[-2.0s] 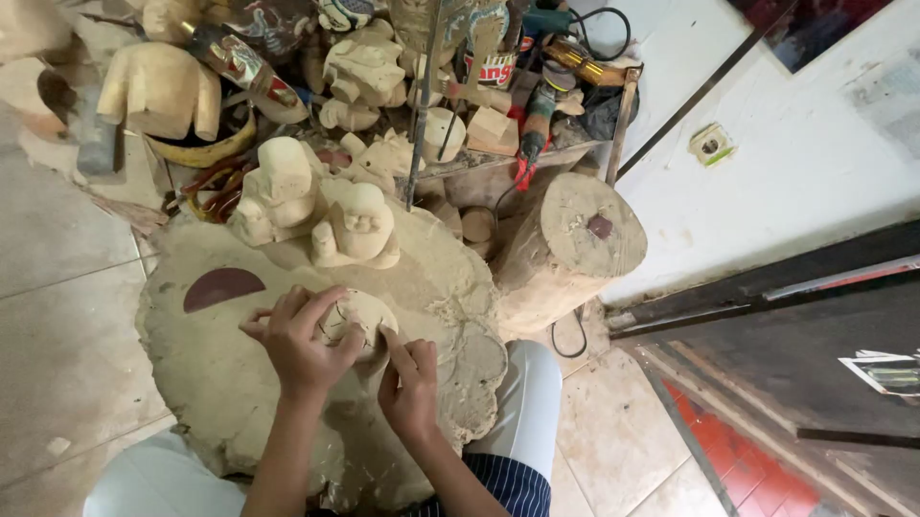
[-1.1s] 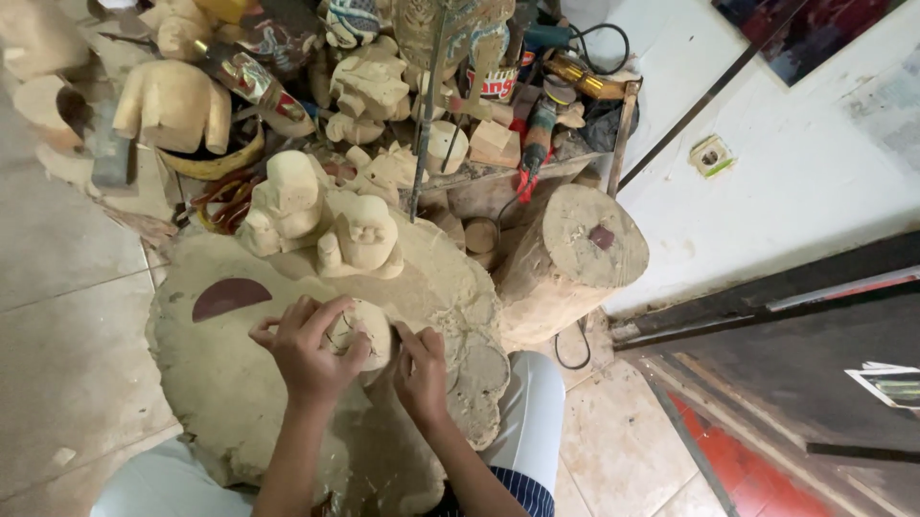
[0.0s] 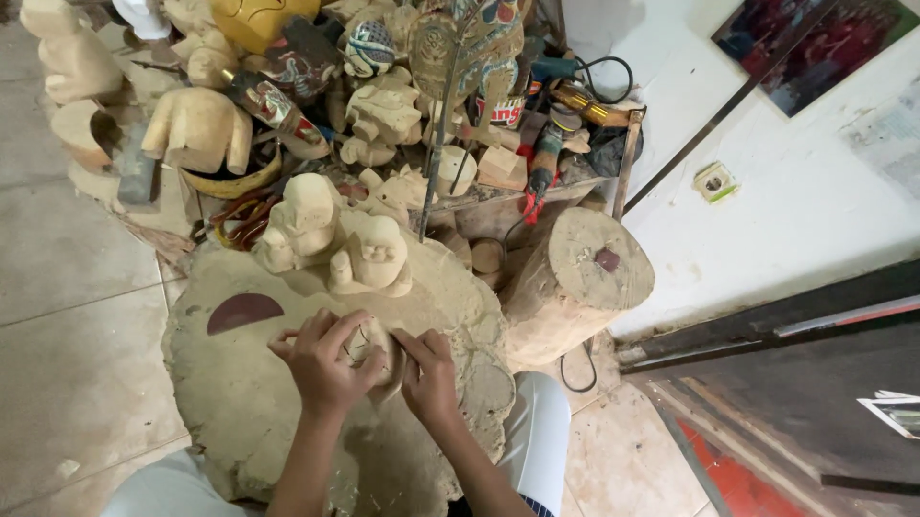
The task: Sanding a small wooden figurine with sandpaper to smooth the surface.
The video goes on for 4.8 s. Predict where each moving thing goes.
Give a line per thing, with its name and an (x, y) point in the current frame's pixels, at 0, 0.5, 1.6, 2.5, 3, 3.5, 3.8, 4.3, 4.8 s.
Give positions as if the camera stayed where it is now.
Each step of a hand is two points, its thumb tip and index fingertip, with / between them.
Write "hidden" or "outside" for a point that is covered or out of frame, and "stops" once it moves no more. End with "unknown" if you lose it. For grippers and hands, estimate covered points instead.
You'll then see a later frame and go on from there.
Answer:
small carved wooden figurine: (369, 355) (369, 354) (369, 356) (368, 359) (355, 360) stops
folded maroon sandpaper piece: (397, 342) (395, 338) (403, 340) (402, 340) (393, 351) (376, 368) (386, 357) (391, 355) (392, 363)
left hand: (372, 345)/(367, 322) (371, 350)/(367, 324) (364, 354)/(361, 328) (357, 358)/(356, 332) (341, 370)/(341, 339) (316, 376)/(324, 357) (317, 380)/(322, 354) (321, 388)/(324, 357) (330, 386)/(324, 359)
right hand: (411, 347)/(394, 331) (408, 346)/(391, 330) (414, 346)/(399, 329) (412, 346)/(396, 330) (405, 360)/(393, 342) (384, 385)/(373, 362) (400, 381)/(389, 350) (396, 373)/(394, 350) (405, 389)/(390, 365)

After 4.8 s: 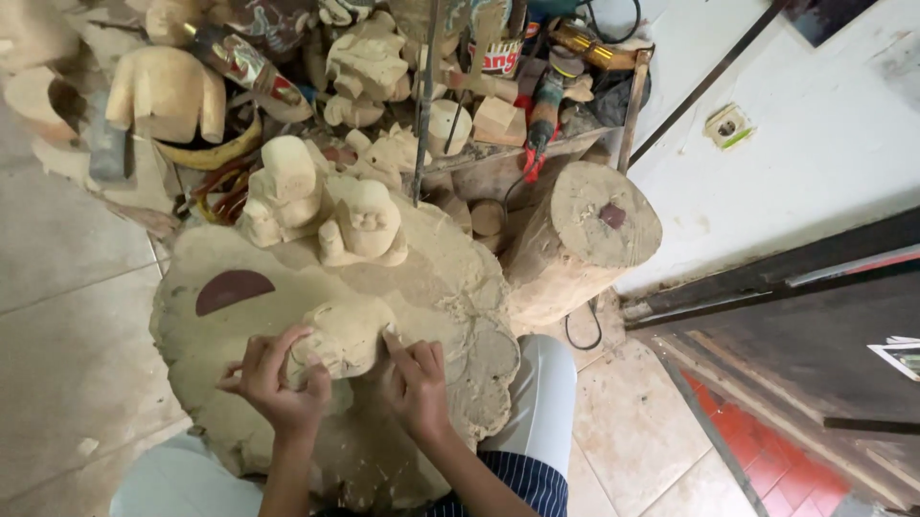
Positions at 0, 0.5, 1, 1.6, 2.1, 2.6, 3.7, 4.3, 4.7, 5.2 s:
folded maroon sandpaper piece: (388, 335) (387, 319) (371, 310) (360, 311) (392, 313) (385, 318) (401, 324) (380, 331) (375, 332) (383, 328)
left hand: (322, 363)/(313, 335) (326, 358)/(321, 325) (329, 352)/(319, 327) (328, 353)/(320, 322) (338, 346)/(331, 319) (336, 343)/(335, 314) (350, 333)/(344, 306) (337, 340)/(334, 314) (332, 349)/(330, 324) (342, 340)/(335, 318)
right hand: (403, 360)/(386, 337) (405, 339)/(387, 316) (386, 317)/(365, 305) (371, 314)/(352, 309) (406, 318)/(386, 303) (399, 336)/(383, 315) (411, 332)/(399, 311) (400, 358)/(379, 332) (394, 356)/(373, 333) (400, 352)/(384, 330)

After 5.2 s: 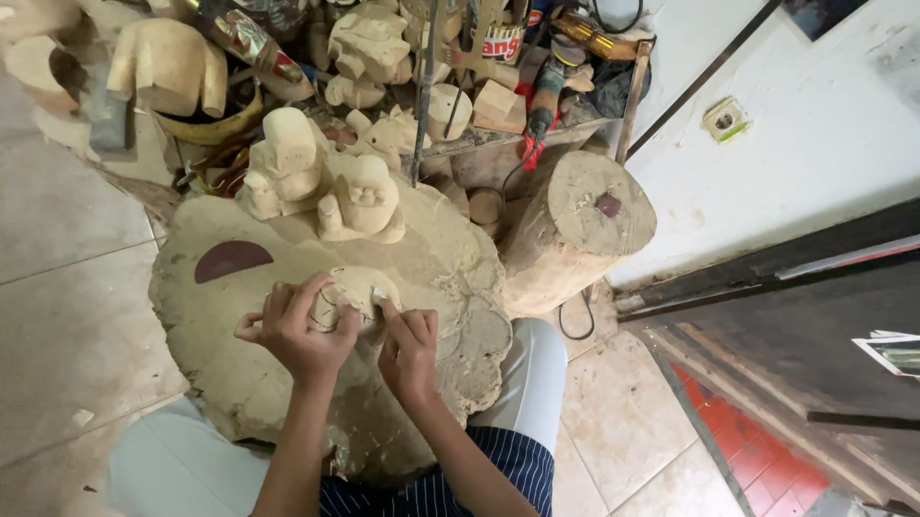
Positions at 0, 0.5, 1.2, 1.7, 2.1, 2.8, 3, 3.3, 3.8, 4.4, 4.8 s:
folded maroon sandpaper piece: (379, 299) (380, 306) (390, 305) (373, 304) (371, 303) (390, 301) (379, 297) (393, 299) (383, 299) (393, 303) (398, 303)
right hand: (395, 323)/(381, 299) (398, 326)/(381, 302) (405, 324)/(390, 304) (391, 327)/(372, 306) (390, 327)/(372, 307) (405, 320)/(391, 296) (397, 319)/(380, 298) (405, 321)/(391, 299) (401, 320)/(384, 297) (404, 317)/(395, 301) (414, 321)/(401, 296)

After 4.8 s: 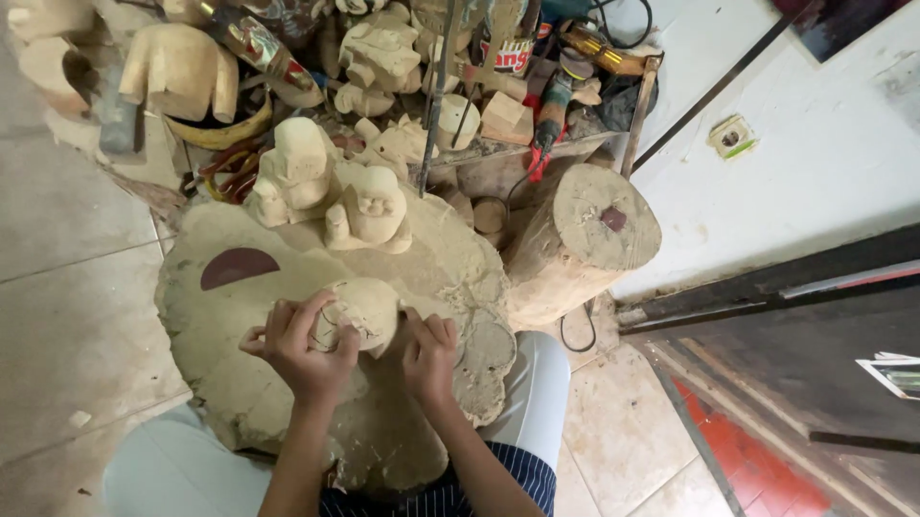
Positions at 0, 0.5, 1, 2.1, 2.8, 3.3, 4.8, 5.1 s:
small carved wooden figurine: (356, 316) (363, 314) (362, 316) (387, 286) (380, 290) stops
folded maroon sandpaper piece: (405, 316) (408, 315) (418, 313) (443, 318) (434, 304) (403, 287) stops
left hand: (336, 325)/(338, 300) (345, 328)/(339, 300) (345, 325)/(341, 300) (416, 270)/(407, 250) (408, 276)/(373, 262) (387, 254)/(392, 261) (381, 261)/(385, 268) (374, 259)/(384, 273)
right hand: (421, 335)/(408, 309) (417, 334)/(408, 309) (426, 318)/(419, 299) (446, 307)/(446, 304) (433, 293)/(425, 290) (410, 308)/(406, 280) (411, 296)/(406, 274) (411, 307)/(406, 277)

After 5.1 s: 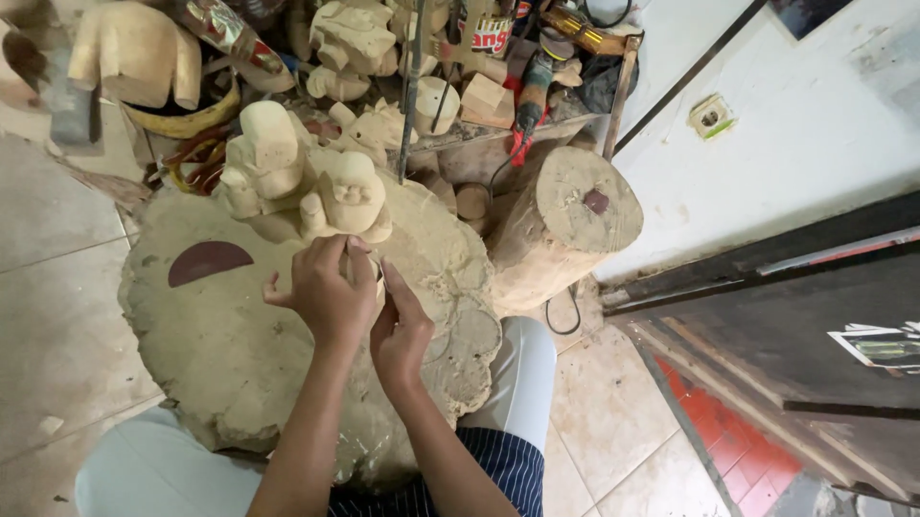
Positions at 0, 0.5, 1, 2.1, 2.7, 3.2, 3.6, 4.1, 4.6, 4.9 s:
folded maroon sandpaper piece: (381, 273) (390, 293) (383, 278) (385, 269) (378, 266) (388, 273) (389, 290) (391, 287) (391, 280) (388, 288)
right hand: (392, 293)/(386, 262) (393, 295)/(386, 274) (392, 285)/(381, 263) (394, 295)/(398, 266) (393, 292)/(384, 259) (398, 286)/(391, 263) (396, 300)/(388, 283) (394, 295)/(393, 269) (402, 292)/(401, 267) (394, 295)/(392, 269)

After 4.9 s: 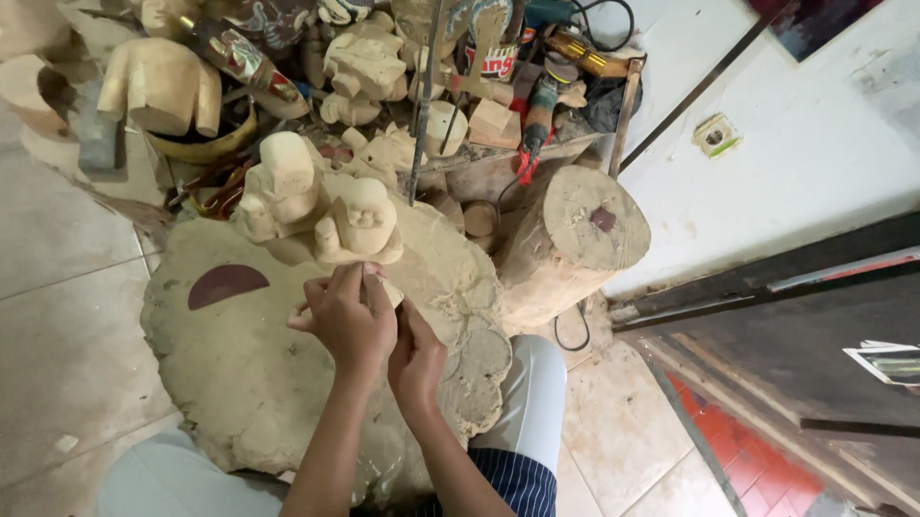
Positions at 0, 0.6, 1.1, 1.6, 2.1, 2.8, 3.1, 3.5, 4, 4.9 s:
folded maroon sandpaper piece: (401, 310) (401, 295) (403, 305) (402, 294) (400, 291) (403, 278) (407, 288) (407, 285) (402, 282) (412, 292)
right hand: (406, 317)/(404, 292) (407, 315)/(408, 288) (407, 320)/(404, 294) (408, 314)/(407, 288) (412, 316)/(409, 284) (410, 304)/(408, 271) (412, 311)/(411, 278) (411, 312)/(409, 279) (414, 300)/(405, 271) (419, 316)/(416, 281)

